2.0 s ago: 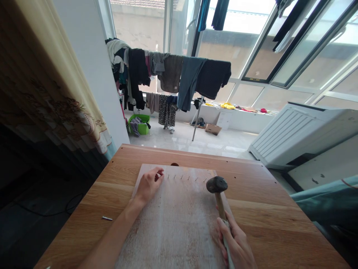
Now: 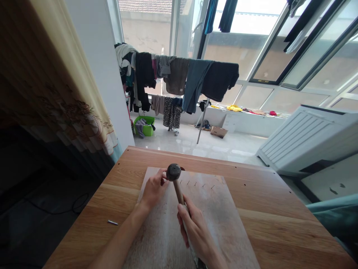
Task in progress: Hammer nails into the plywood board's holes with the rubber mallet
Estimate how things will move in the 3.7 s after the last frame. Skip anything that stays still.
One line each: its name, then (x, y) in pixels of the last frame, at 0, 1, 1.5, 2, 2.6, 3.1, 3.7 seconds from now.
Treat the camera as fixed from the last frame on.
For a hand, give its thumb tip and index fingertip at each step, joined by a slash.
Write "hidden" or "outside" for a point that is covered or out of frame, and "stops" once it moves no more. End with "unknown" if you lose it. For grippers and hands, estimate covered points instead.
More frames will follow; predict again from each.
rubber mallet: (179, 194) (192, 217) (192, 218) (192, 218) (191, 218) (188, 212) (171, 194)
silver nail: (112, 223) (117, 215) (120, 211) (160, 189) (161, 178) (162, 180) (159, 181)
left hand: (166, 181)/(169, 175) (92, 241)/(124, 222) (119, 214)/(125, 212) (157, 194)/(165, 191) (162, 177)/(162, 179) (162, 180)/(163, 176) (159, 181)/(162, 175)
right hand: (178, 202)/(173, 200) (200, 236)/(198, 227) (197, 235)/(194, 225) (196, 235)/(193, 225) (197, 234)/(193, 225) (191, 227)/(187, 217) (168, 203)/(165, 202)

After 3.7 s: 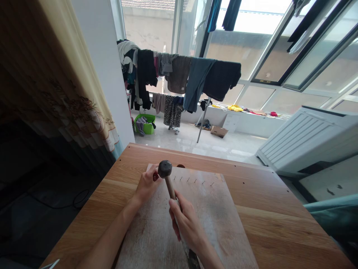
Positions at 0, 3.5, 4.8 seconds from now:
rubber mallet: (171, 190) (224, 222) (224, 222)
silver nail: (160, 177) (167, 175) hidden
left hand: (160, 178)/(163, 171) (152, 231)/(157, 222) (173, 178)/(172, 175)
right hand: (169, 198)/(165, 198) (190, 238)/(190, 222) (205, 180)/(205, 174)

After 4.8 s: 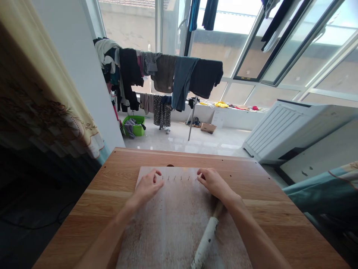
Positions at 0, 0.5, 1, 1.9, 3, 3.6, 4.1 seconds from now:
bunch of silver nails: hidden hidden hidden hidden (148, 219) (161, 230) (160, 222)
left hand: (162, 181)/(161, 178) (164, 173)/(160, 177) (170, 179)/(166, 180) (177, 178)/(175, 179) (156, 208)/(152, 218) (167, 214)/(164, 217) (160, 208)/(159, 211)
right hand: (194, 179)/(195, 172) (188, 180)/(189, 174) (181, 182)/(181, 175) (176, 184)/(176, 177) (169, 207)/(175, 206) (172, 216)/(176, 216) (166, 220)/(163, 211)

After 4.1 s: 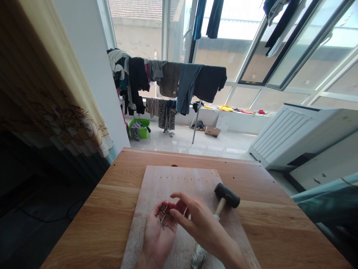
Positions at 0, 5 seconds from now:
bunch of silver nails: (164, 215) (189, 228)
left hand: (165, 203)/(163, 205) (177, 227)/(180, 230)

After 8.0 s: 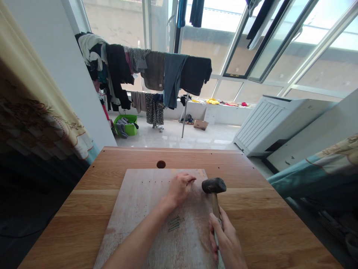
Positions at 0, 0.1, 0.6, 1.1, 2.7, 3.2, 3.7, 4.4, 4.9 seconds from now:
rubber mallet: (216, 206) (216, 207) (213, 205) (209, 197) hidden hidden (210, 203) stops
silver nail: hidden hidden hidden hidden hidden hidden hidden (182, 212) (185, 179)
left hand: (194, 181)/(199, 181) (194, 181)/(199, 182) (192, 182)/(197, 177) (191, 183)/(197, 175) (192, 183)/(196, 176) (187, 179)/(191, 173) (174, 226)/(174, 223) (178, 214)/(181, 214) (186, 178)/(188, 178)
right hand: (210, 212)/(208, 210) (210, 212)/(208, 210) (207, 209)/(205, 205) (205, 203)/(205, 192) unknown

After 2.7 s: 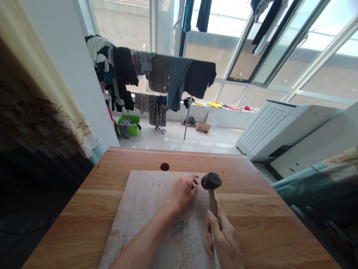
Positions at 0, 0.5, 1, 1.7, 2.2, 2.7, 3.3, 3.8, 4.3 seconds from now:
rubber mallet: hidden hidden (215, 208) (214, 208) (214, 208) (208, 204) (201, 199) (211, 204) (218, 210)
silver nail: hidden hidden hidden (186, 216) (189, 182) stops
left hand: (196, 187)/(200, 180) (191, 183)/(195, 176) (179, 230)/(178, 227) (183, 218)/(186, 218) (190, 181)/(192, 181) (188, 185)/(192, 185) (186, 187)/(191, 185) (188, 188)/(189, 178) (174, 228)/(176, 225)

